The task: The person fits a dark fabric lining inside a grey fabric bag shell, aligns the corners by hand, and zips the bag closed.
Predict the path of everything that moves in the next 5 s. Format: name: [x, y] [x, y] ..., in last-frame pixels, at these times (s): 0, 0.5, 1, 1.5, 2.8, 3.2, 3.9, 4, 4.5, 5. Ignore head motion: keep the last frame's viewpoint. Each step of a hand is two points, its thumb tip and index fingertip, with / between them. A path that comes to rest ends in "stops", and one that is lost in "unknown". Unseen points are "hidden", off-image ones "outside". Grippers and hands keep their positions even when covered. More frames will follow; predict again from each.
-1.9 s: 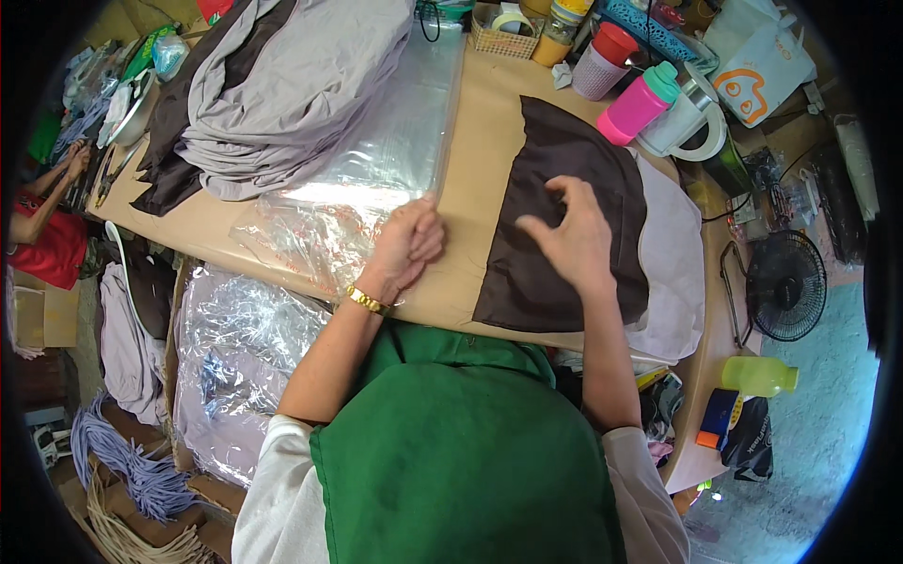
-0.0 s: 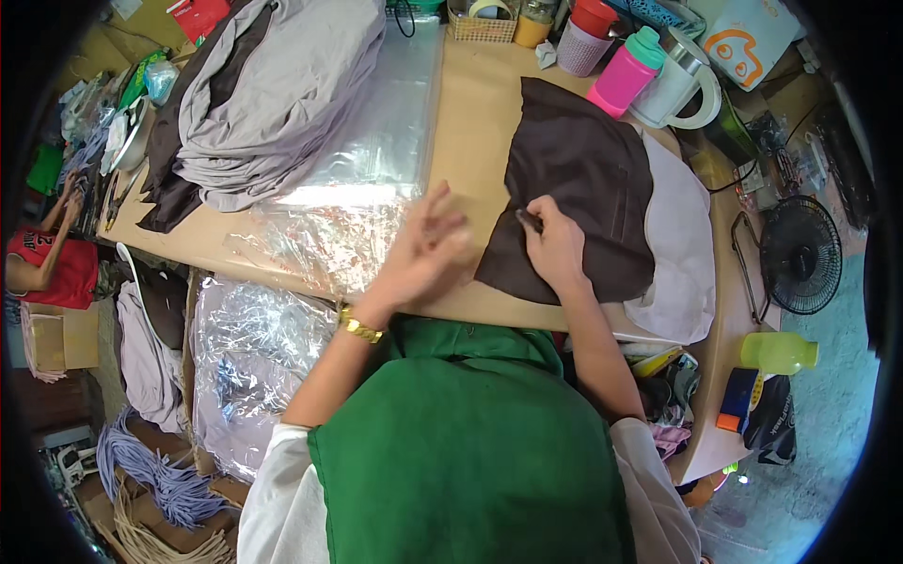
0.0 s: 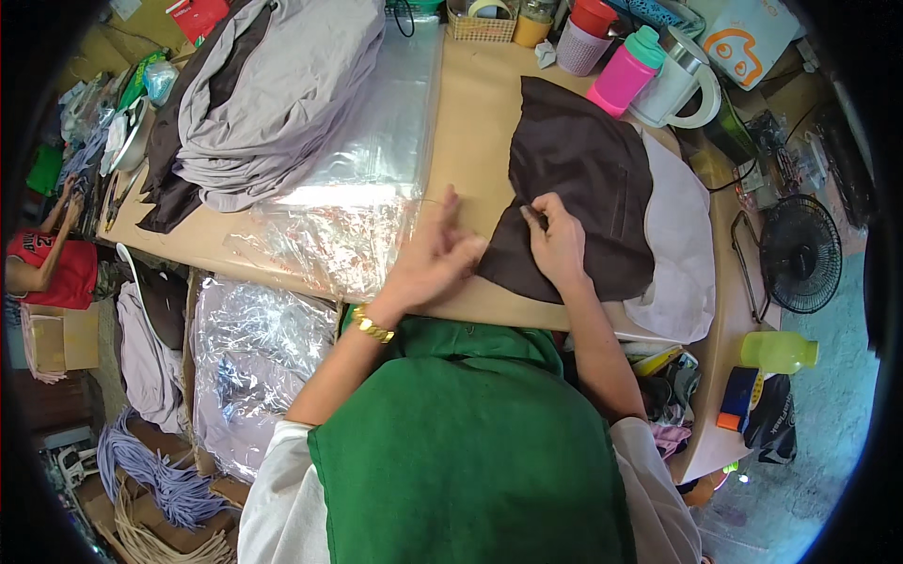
dark fabric lining: [581, 190] [596, 178] [595, 173] [597, 175] [586, 181] [584, 180] [590, 174] [589, 176] [584, 176] [576, 176]
black thread snips: [535, 219] [588, 207] [597, 197] [588, 202] [516, 231] [499, 222] [556, 210] [556, 214] [553, 214] [498, 232]
left hand: [472, 234]/[465, 206] [476, 284]/[481, 269] [504, 312]/[508, 289] [486, 249]/[476, 213] [439, 225]/[449, 230] [443, 224]/[454, 232] [499, 266]/[494, 254] [507, 248]/[505, 233] [465, 217]/[477, 216] [466, 220]/[476, 224]
right hand: [526, 213]/[538, 209] [573, 190]/[576, 207] [581, 181]/[579, 199] [572, 185]/[576, 207] [511, 241]/[524, 222] [499, 237]/[513, 219] [536, 199]/[544, 203] [535, 202]/[545, 206] [529, 210]/[544, 201] [509, 244]/[512, 223]

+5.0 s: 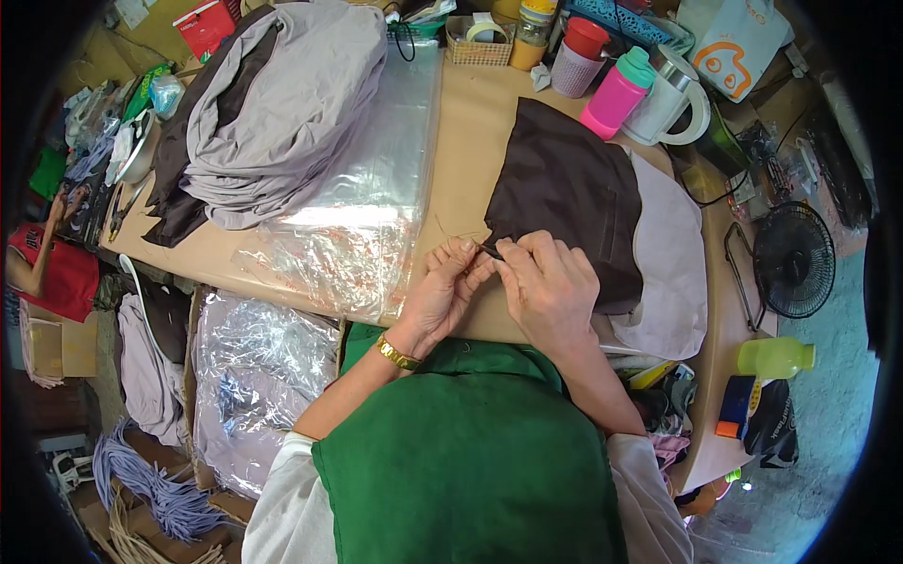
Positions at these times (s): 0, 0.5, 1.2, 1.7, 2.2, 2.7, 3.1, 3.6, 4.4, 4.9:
grey fabric bag: [672, 259] [672, 259] [672, 259] [672, 259] [672, 259] [672, 259] [672, 259] [672, 259] [655, 253] [657, 131]
dark fabric lining: [569, 197] [567, 197] [571, 213] [558, 220] [558, 220] [521, 275] [493, 267] [509, 271] [572, 264] outside
black thread snips: [495, 252] [505, 258] [536, 218] [549, 202] [552, 202] [517, 173] [478, 143] [539, 158] [706, 114] [651, 134]
left hand: [465, 242]/[475, 245] [468, 242]/[474, 254] [476, 270]/[481, 283] [470, 241]/[467, 213] [377, 364]/[354, 367] [454, 236]/[431, 189] [450, 133]/[446, 131] [465, 140]/[473, 145] [502, 294]/[480, 289] [94, 257]/[65, 214]
right hand: [506, 264]/[508, 244] [506, 267]/[517, 250] [535, 196]/[560, 181] [546, 204]/[555, 198] [549, 205]/[558, 195] [537, 185]/[534, 187] [463, 146]/[467, 147] [509, 169]/[518, 166] [669, 100]/[668, 100] outside

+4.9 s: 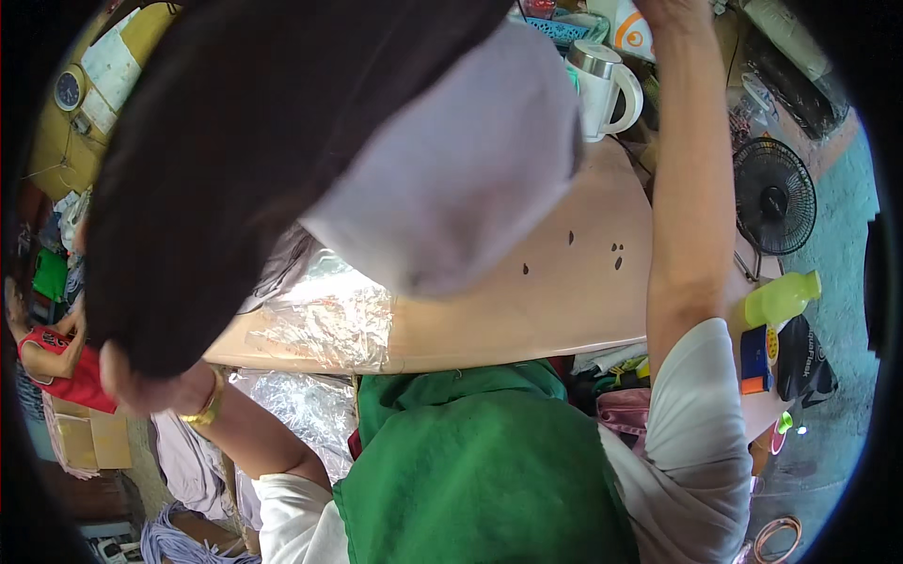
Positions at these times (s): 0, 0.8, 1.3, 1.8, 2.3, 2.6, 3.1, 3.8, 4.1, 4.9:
grey fabric bag: [451, 176] [393, 236] [416, 236] [452, 227] [429, 241] [449, 216] [405, 222] [446, 204] [465, 218] [474, 223]
dark fabric lining: [261, 127] [514, 307] [484, 303] [502, 305] [465, 189] [474, 210] [489, 249] [487, 286] [512, 305] [502, 310]
black thread snips: [583, 137] [544, 176] stops
left hand: [138, 334]/[105, 302] [410, 384]/[389, 377] [475, 348]/[467, 337] [425, 251]/[456, 269] [468, 240]/[465, 215] [431, 163]/[456, 132] [476, 255]/[473, 235] [429, 267]/[428, 253] [453, 281]/[447, 267] [435, 289]/[444, 263]
right hand: outside [551, 212]/[559, 206] [490, 350]/[487, 315] [515, 269]/[517, 250] [473, 220]/[463, 202] [539, 253]/[524, 238] [495, 279]/[512, 236] [506, 344]/[512, 313] [543, 344]/[535, 312] [527, 363]/[530, 346]

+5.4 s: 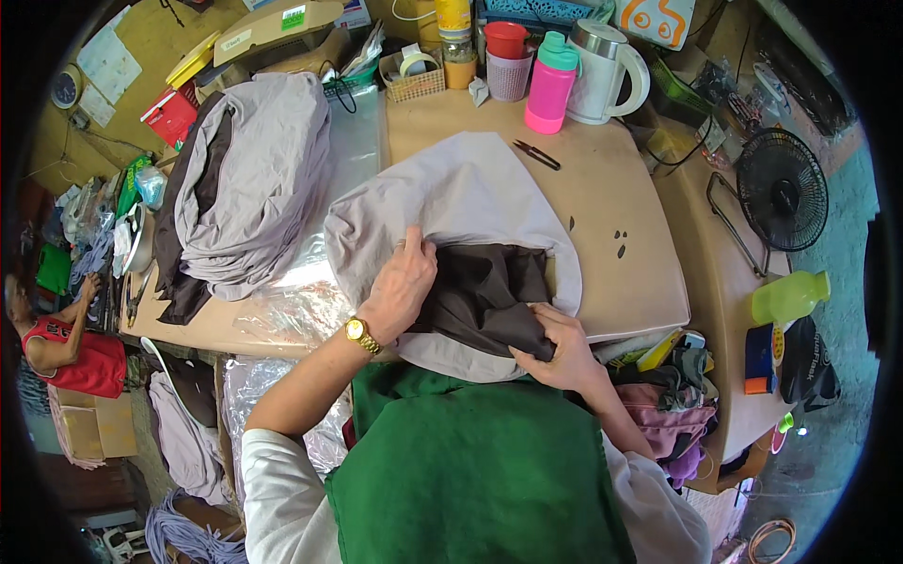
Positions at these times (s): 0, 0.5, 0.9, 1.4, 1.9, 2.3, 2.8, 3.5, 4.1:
grey fabric bag: [451, 202] [442, 196] [440, 195] [426, 207] [426, 202] [484, 199] [435, 194] [437, 179] [449, 211]
dark fabric lining: [487, 296] [478, 291] [468, 290] [463, 297] [460, 296] [472, 300] [467, 278] [460, 250] [458, 234]
left hand: [413, 270]/[421, 252] [410, 259]/[415, 240] [386, 256]/[393, 240] [395, 263]/[396, 255] [395, 249]/[399, 241] [469, 270]/[473, 254] [510, 337]/[535, 315] [410, 263]/[388, 247] [391, 275]/[396, 246]
right hand: [517, 352]/[522, 329] [509, 351]/[514, 320] [499, 351]/[509, 322] [487, 343]/[494, 323] [486, 350]/[497, 322] [460, 305]/[468, 273] [439, 203]/[449, 151] [519, 244]/[498, 229] [546, 260]/[535, 251]

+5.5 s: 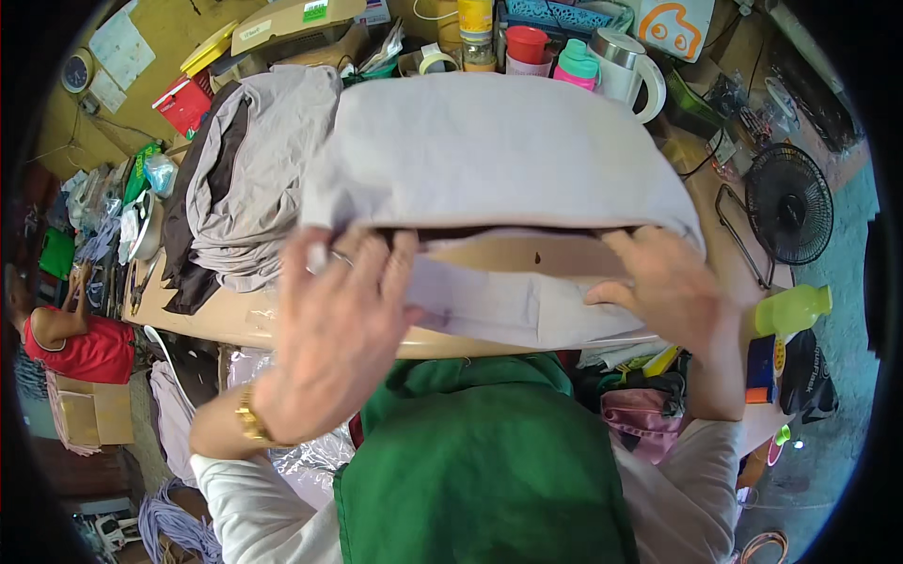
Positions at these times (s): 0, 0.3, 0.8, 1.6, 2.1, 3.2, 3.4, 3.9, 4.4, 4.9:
grey fabric bag: [494, 162] [477, 219] [473, 209] [455, 200] [455, 214] [491, 206] [498, 210] [495, 209] [464, 227] [459, 231]
dark fabric lining: [473, 233] [483, 281] [506, 276] [496, 264] [472, 270] [531, 251] [532, 256] [550, 255] hidden hidden
left hand: [404, 302]/[407, 226] [450, 320]/[438, 267] [489, 282]/[476, 274] [489, 213]/[482, 200] [396, 297]/[375, 275] [435, 310]/[440, 297] [443, 310]/[451, 302] [439, 307]/[426, 321] [378, 298]/[382, 312] [355, 285]/[353, 282]
right hand: [592, 297]/[604, 237] [500, 325]/[504, 285] [468, 325]/[478, 279] [448, 334]/[441, 292] [468, 322]/[464, 270] [477, 283]/[484, 264] [469, 303]/[472, 282] [492, 278]/[491, 273] [598, 241]/[605, 235] [555, 264]/[562, 257]

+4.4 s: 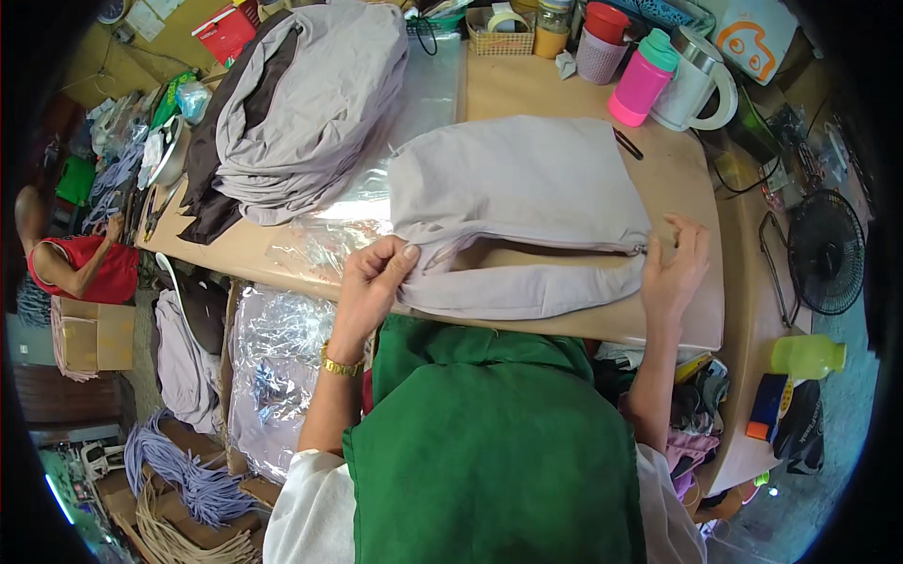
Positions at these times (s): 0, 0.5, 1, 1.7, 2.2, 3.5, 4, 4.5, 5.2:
grey fabric bag: [519, 190] [516, 193] [499, 178] [496, 197] [505, 221] [538, 246] [538, 251] [588, 74] [537, 207]
left hand: [414, 251]/[415, 267] [393, 234]/[390, 230] [553, 319]/[552, 298] [565, 353]/[561, 347] [554, 362]/[575, 341] [431, 175]/[433, 165] [438, 182]/[438, 170] [350, 133]/[355, 128] [414, 208]/[415, 198]
right hand: [650, 234]/[658, 230] [606, 249]/[614, 243] [579, 236]/[583, 235] [562, 255]/[569, 253] [599, 254]/[603, 257] [624, 159]/[634, 143] [642, 212]/[643, 213] [747, 199]/[745, 184] [640, 283]/[652, 265]

